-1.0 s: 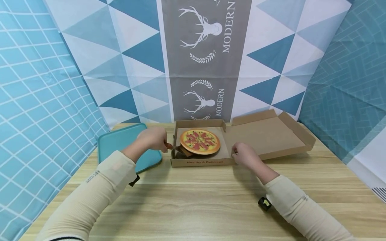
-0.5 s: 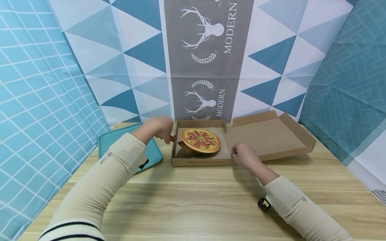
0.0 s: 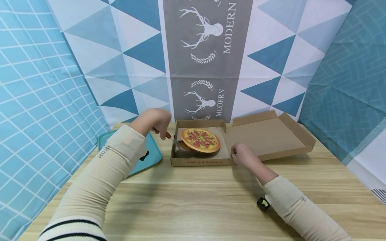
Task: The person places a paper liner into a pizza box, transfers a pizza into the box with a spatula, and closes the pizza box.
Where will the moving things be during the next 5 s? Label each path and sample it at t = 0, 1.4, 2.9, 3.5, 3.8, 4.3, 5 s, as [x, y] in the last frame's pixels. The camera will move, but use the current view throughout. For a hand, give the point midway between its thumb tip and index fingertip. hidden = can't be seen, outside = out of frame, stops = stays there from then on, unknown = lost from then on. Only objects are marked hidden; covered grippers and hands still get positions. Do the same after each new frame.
metal spatula with wooden handle: [178, 143] [161, 149] [133, 150] [121, 156] [119, 155] [115, 154] [115, 155]
left hand: [157, 138] [134, 135] [110, 160] [98, 168] [97, 167] stops

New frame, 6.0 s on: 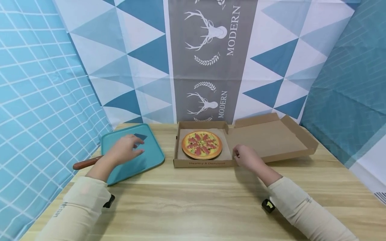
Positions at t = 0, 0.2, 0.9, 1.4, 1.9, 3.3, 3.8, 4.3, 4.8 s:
round toy pizza: [201, 145] [201, 145] [201, 145] [201, 145] [201, 145] [205, 149] [207, 152] stops
left hand: [140, 149] [151, 148] [168, 142] [171, 148] [171, 149] [176, 155] [181, 162] [174, 148] [171, 135]
right hand: [232, 156] [232, 155] [242, 150] [252, 159] [262, 163] [269, 147] [260, 147] stops

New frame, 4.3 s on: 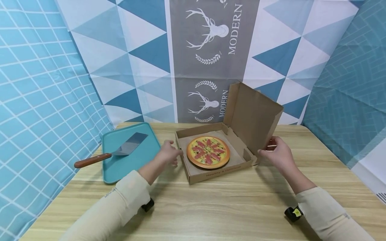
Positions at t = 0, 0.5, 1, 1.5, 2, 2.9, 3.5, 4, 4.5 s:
round toy pizza: [208, 152] [208, 152] [209, 155] [211, 158] [215, 161] stops
brown cardboard pizza box: [237, 141] [238, 141] [235, 139] [229, 137] [222, 137] [218, 136] stops
left hand: [175, 147] [172, 134] [171, 141] [168, 150] [172, 163] [177, 143] [186, 115] [184, 113] [181, 109]
right hand: [262, 146] [262, 145] [262, 139] [259, 134] [254, 133] [247, 130] [244, 128] [245, 125] [244, 119]

